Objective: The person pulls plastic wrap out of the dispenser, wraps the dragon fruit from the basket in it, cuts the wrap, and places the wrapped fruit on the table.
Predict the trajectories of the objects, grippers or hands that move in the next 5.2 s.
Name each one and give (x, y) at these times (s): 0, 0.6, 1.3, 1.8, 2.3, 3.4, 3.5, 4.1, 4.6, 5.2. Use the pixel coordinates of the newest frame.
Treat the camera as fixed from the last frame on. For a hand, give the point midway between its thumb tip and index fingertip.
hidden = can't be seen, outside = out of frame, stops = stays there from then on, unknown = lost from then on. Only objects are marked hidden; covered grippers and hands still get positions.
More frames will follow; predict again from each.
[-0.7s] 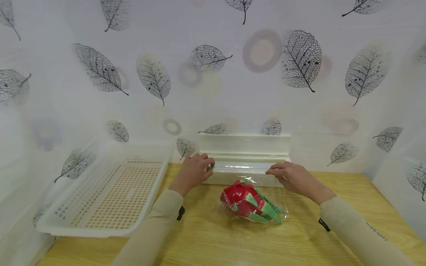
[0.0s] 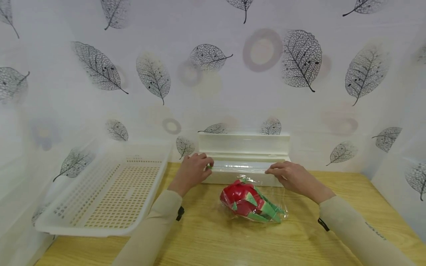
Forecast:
small green cutter slider: (209, 166) (208, 166) (207, 166) (205, 166) (204, 166) (204, 166) (204, 166) (202, 166) stops
left hand: (211, 169) (210, 169) (210, 169) (207, 169) (207, 168) (208, 167) (208, 167) (205, 167) stops

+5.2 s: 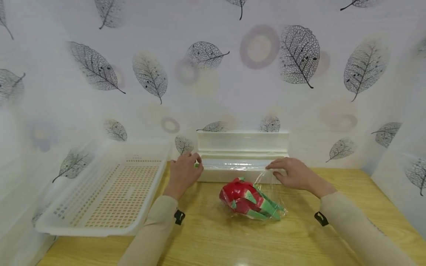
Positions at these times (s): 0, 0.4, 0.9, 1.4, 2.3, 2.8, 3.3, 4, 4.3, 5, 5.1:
left hand: (201, 164) (207, 165) (206, 162) (204, 157) (222, 195) (217, 195) (215, 191) (217, 181) (222, 179) (222, 171) (221, 168)
right hand: (270, 172) (271, 172) (273, 170) (284, 170) (252, 196) (253, 195) (254, 195) (249, 191) (248, 188) (252, 185) (256, 186)

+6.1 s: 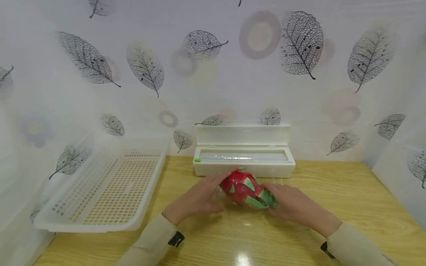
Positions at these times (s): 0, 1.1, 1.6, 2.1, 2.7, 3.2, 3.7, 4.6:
red and green dragon fruit: (246, 190) (249, 200) (253, 196) (253, 193) stops
sheet of clear plastic wrap: (247, 191) (249, 200) (252, 196) (252, 193) (247, 193) stops
left hand: (229, 191) (232, 184) (234, 184) (231, 181) (228, 180) (210, 175) (211, 196) (211, 180)
right hand: (264, 198) (267, 196) (271, 194) (275, 184) (254, 192) (251, 194) (251, 181) (229, 189)

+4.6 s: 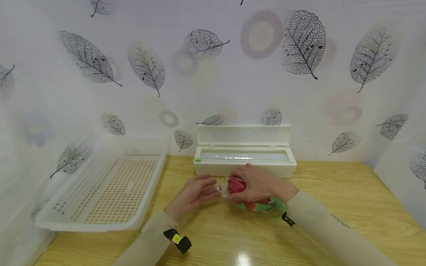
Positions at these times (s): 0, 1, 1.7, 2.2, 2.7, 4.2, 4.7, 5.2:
left hand: (212, 180) (234, 177) (229, 186) (225, 184) (218, 196) (224, 194) (226, 202) (230, 205)
right hand: (230, 189) (264, 197) (268, 196) (281, 201) (275, 194) (244, 195) (244, 197) (242, 192)

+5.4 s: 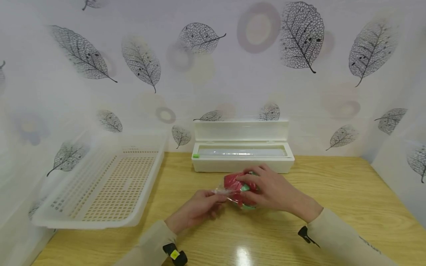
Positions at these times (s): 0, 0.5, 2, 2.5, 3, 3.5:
left hand: (227, 200) (226, 200) (223, 193) (219, 178) (236, 190) (228, 190)
right hand: (239, 188) (239, 189) (240, 188) (269, 180) (273, 195) (268, 194)

